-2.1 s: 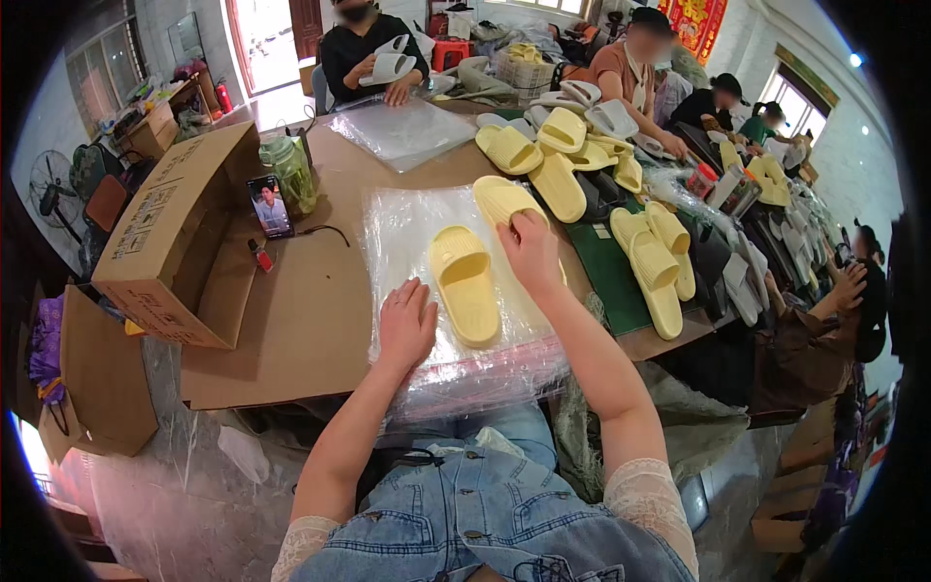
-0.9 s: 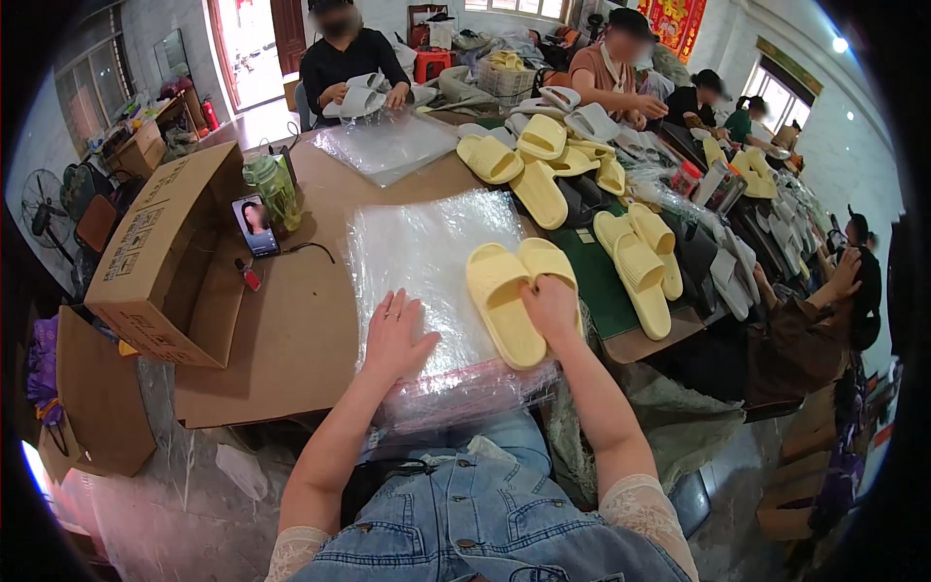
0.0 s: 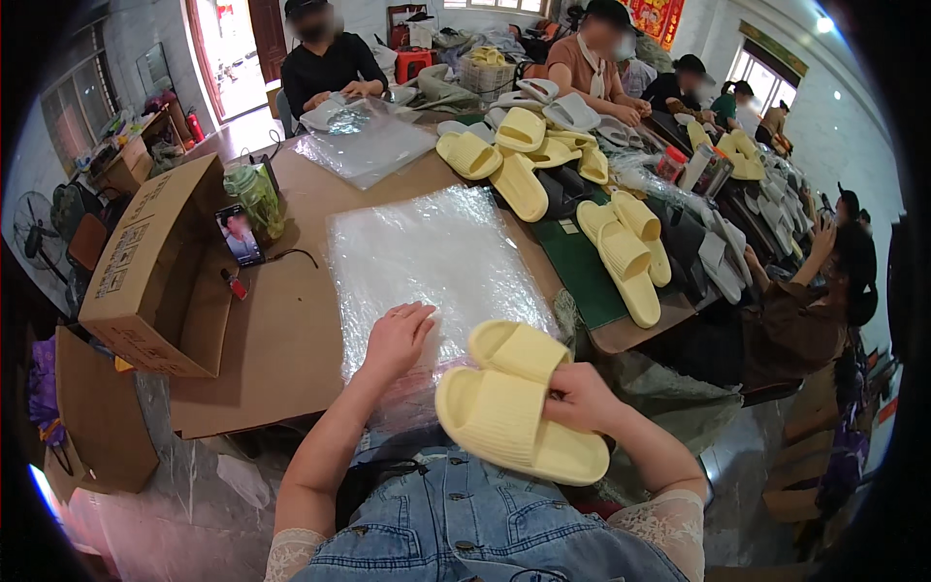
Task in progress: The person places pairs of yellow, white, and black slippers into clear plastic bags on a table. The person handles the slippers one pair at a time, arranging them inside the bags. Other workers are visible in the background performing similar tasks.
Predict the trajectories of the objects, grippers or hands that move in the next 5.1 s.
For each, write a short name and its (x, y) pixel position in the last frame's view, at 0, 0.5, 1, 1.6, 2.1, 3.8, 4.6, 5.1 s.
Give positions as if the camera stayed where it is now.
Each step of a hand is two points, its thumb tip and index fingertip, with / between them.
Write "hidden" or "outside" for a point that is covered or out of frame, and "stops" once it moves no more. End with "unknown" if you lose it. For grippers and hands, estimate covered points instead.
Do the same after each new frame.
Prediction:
pair of yellow slippers: (518, 403) (495, 376) (444, 320) (431, 267) (431, 278) stops
clear plastic bag: (435, 295) (436, 292) (435, 296) (434, 299) (436, 300) (435, 285) (435, 277) (433, 276)
left hand: (430, 323)/(431, 309) (452, 336)/(461, 318) (464, 354)/(477, 325) (448, 367)/(462, 330) (417, 325)/(413, 284) (380, 310)/(370, 329) (424, 327)/(418, 296) (418, 326)/(409, 298)
right hand: (537, 403)/(536, 389) (493, 374)/(512, 373) (449, 327)/(455, 325) (420, 253)/(437, 259) (460, 388)/(451, 368) (523, 297)/(527, 299) (424, 344)/(423, 307) (465, 312)/(487, 281)

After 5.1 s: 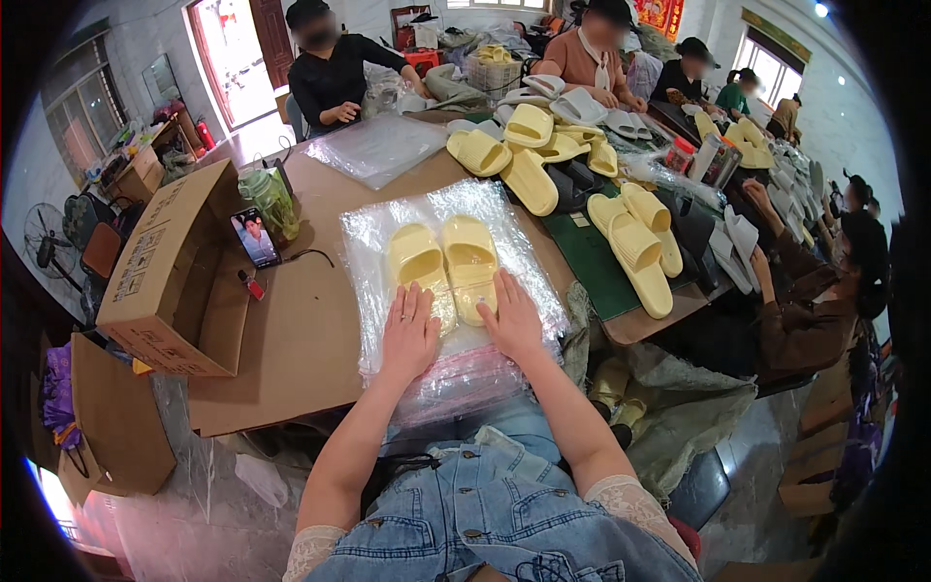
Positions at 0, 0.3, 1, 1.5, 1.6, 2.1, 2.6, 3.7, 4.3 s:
pair of yellow slippers: (444, 271) (444, 271) (444, 271) (446, 262) (445, 262) (443, 266) (444, 268) (598, 397) (621, 394)
clear plastic bag: (448, 271) (444, 272) (446, 275) (451, 265) (452, 264) (449, 266) (449, 268) (603, 403) (621, 396)
left hand: (435, 321)/(425, 293) (440, 321)/(430, 292) (439, 322)/(428, 293) (437, 322)/(422, 292) (435, 322)/(416, 290) (433, 324)/(413, 292) (432, 322)/(402, 289) (436, 321)/(405, 296) (433, 323)/(404, 297)
right hand: (481, 306)/(502, 275) (492, 302)/(516, 274) (486, 305)/(505, 275) (450, 289)/(470, 276) (441, 287)/(464, 279) (438, 269)/(452, 272) (436, 264)/(448, 264) (611, 393)/(623, 393) (664, 348)/(670, 350)

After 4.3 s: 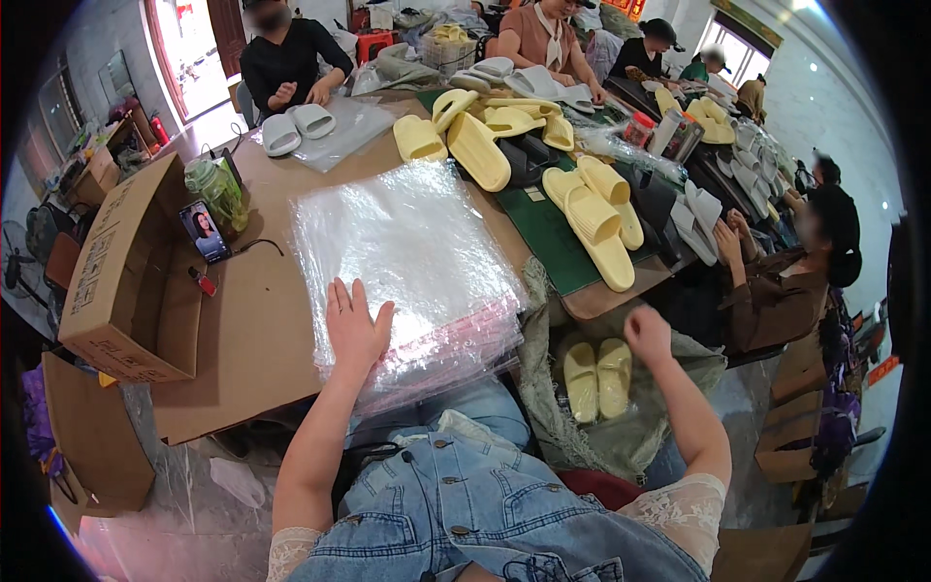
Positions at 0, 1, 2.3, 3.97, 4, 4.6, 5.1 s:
pair of yellow slippers: (601, 220) (595, 216) (416, 271) (466, 366) (471, 360) (413, 286) (394, 247)
left hand: (386, 307)/(355, 281) (390, 307)/(359, 282) (385, 309)/(354, 284) (394, 295)/(397, 279) (396, 297)/(399, 279) (435, 330)/(443, 295) (400, 339)/(407, 294)
right hand: (627, 322)/(633, 322) (605, 200)/(605, 194) (411, 256)/(427, 257) (483, 363)/(486, 354) (488, 357)/(494, 351) (411, 298)/(423, 295) (387, 250)/(400, 230)

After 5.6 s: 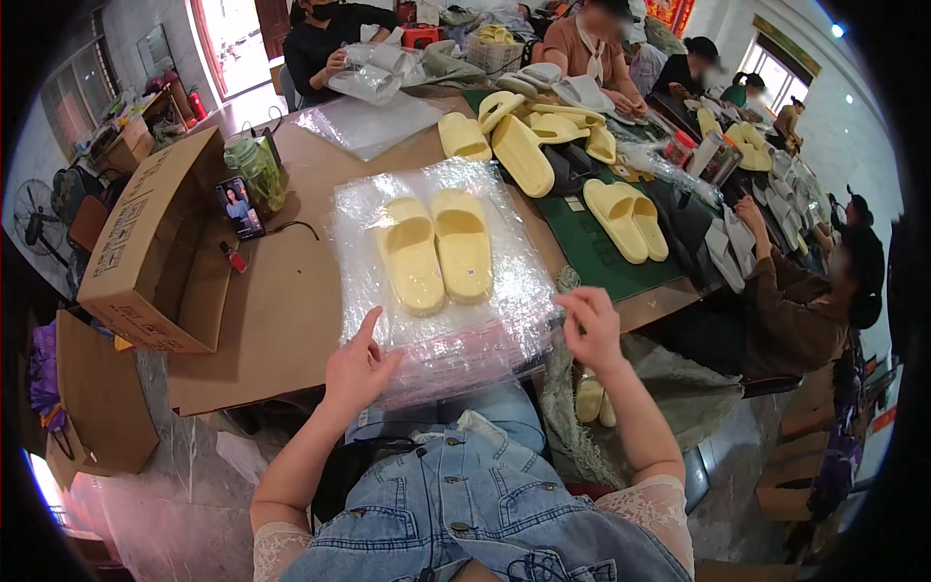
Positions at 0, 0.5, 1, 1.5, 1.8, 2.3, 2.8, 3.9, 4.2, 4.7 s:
clear plastic bag: (441, 274) (439, 274) (440, 274) (439, 256) stops
left hand: (398, 359)/(374, 310) (361, 350)/(373, 335) (366, 369)/(371, 348) (367, 297)/(371, 310) (373, 288)/(375, 309) (370, 291)/(370, 304) (425, 304)/(413, 272) stops
right hand: (573, 314)/(561, 297) (541, 324)/(539, 319) (527, 323)/(525, 318) (529, 266)/(526, 276) (521, 265)/(529, 275) (397, 322)/(404, 278) (426, 312)/(433, 274) (425, 308)/(442, 269) (478, 289)/(498, 262) (491, 286)/(509, 260)

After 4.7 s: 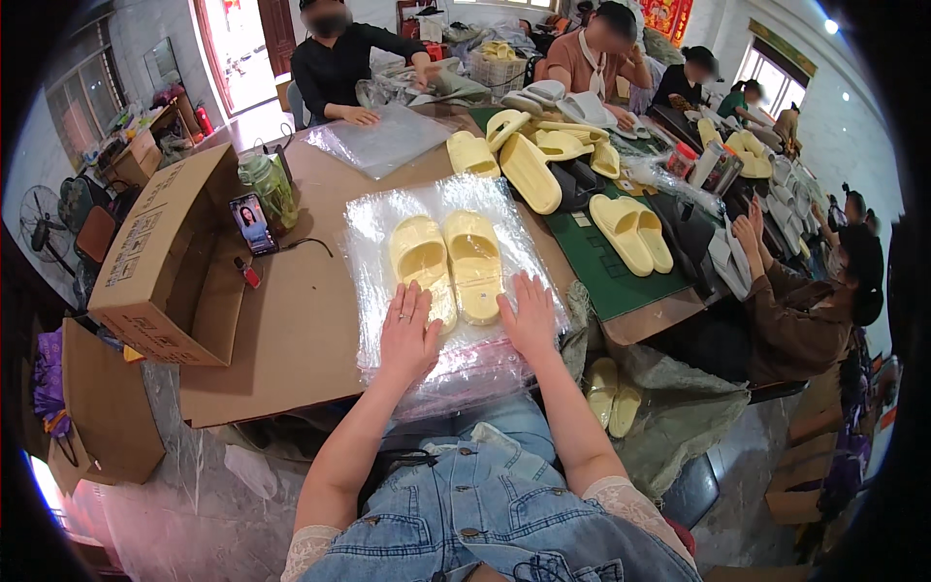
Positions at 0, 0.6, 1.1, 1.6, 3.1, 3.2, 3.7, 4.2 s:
pair of yellow slippers: (447, 269) (443, 262) (444, 266) (504, 309) (605, 400) stops
pair of yellow slippers: (630, 233) (630, 233) (630, 233) (630, 233) (632, 232) (630, 233) (627, 236) (609, 282)
clear plastic bag: (451, 269) (448, 264) (449, 266) (513, 310) (605, 401) stops
left hand: (437, 323)/(425, 293) (434, 323)/(426, 295) (436, 320)/(405, 283) (440, 320)/(407, 292) stops
right hand: (501, 300)/(518, 275) (434, 260)/(455, 257) (446, 258)/(457, 259) (509, 304)/(520, 305) (635, 256)/(647, 247) (632, 241)/(646, 231) (628, 233)/(642, 223) (610, 275)/(621, 278)

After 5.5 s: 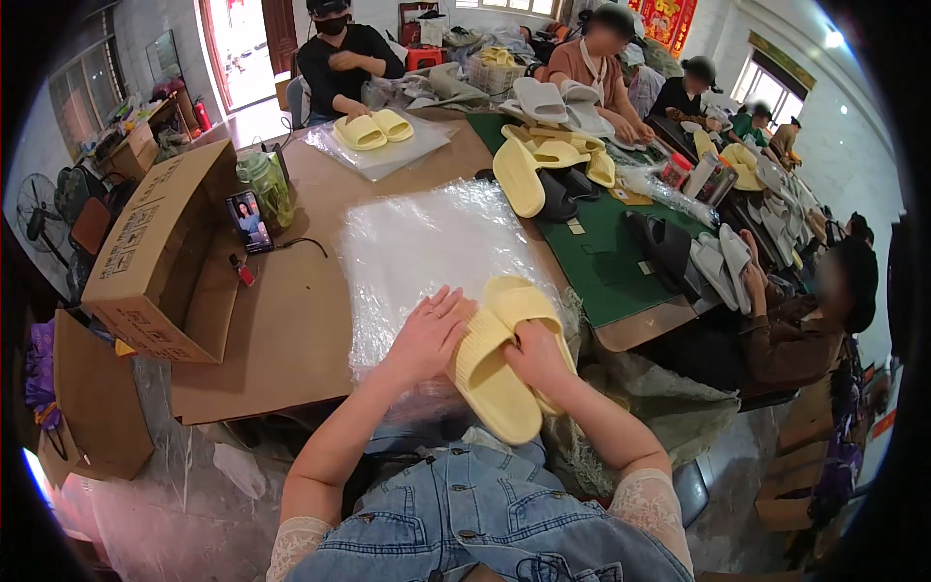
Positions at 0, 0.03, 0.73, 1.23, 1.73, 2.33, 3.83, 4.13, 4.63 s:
pair of yellow slippers: (512, 354) (508, 350) (449, 258) stops
left hand: (461, 325)/(469, 303) (464, 327)/(472, 304) (431, 344)/(443, 313) (419, 329)/(429, 296) (393, 377)/(410, 363) (383, 342)/(380, 341) (384, 302)/(379, 303) (438, 317)/(440, 291) (436, 324)/(433, 292)
right hand: (503, 344)/(515, 342) (499, 339)/(511, 337) (438, 261)/(452, 247) (544, 325)/(539, 312) (545, 346)/(535, 323) (542, 317)/(537, 317) (458, 311)/(473, 278) (460, 309)/(474, 277) (432, 315)/(448, 280)

